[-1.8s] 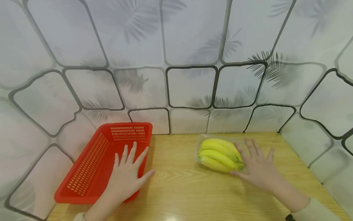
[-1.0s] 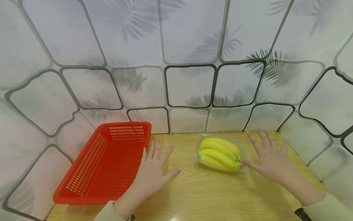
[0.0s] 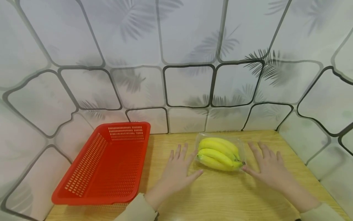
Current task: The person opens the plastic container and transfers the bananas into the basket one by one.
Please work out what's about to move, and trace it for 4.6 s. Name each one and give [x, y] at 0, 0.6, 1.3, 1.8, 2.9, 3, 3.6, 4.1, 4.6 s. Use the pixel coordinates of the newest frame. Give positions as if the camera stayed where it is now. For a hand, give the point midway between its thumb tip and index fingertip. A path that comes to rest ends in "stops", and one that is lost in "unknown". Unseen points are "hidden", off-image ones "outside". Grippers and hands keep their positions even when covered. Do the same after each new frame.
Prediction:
clear plastic container of bananas: [219, 153] [219, 153] [219, 153] [218, 153] [210, 156] [209, 156] [204, 159] [200, 161] [197, 164]
left hand: [201, 159] [207, 152] [210, 152] [208, 153] [198, 159] [197, 160] [192, 165] [187, 168] [183, 172]
right hand: [244, 154] [239, 155] [234, 153] [232, 153] [224, 154] [223, 154] [219, 157] [215, 159] [212, 162]

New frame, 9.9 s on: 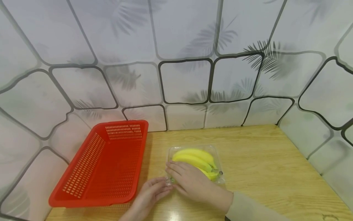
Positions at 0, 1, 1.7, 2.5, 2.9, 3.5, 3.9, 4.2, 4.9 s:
left hand: [167, 180] [167, 181] [167, 182] [167, 182] [167, 183] [167, 181] [168, 180] [170, 182] [180, 189]

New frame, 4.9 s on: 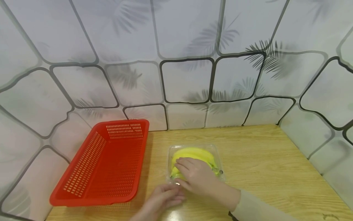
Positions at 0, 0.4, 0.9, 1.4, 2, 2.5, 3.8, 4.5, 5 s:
left hand: [181, 189] [185, 190] [194, 191] [198, 193] [206, 192] [211, 191] [214, 186] [214, 185] [217, 185]
right hand: [175, 172] [182, 171] [191, 168] [203, 166] [216, 167] [220, 168] [218, 172] [218, 174] [219, 175]

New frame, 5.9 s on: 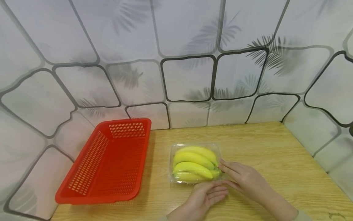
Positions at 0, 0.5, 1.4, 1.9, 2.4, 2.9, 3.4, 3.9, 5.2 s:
right hand: [221, 173] [221, 174] [222, 173] [221, 174] [224, 172] [223, 170] [221, 174] [221, 172] [221, 145]

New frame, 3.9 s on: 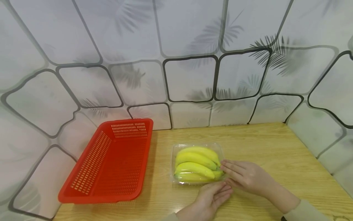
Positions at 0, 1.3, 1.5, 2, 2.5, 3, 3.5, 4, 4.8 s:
right hand: [223, 173] [223, 145] [222, 140] [221, 128] [220, 121] [219, 116] [219, 113] [221, 116] [226, 124]

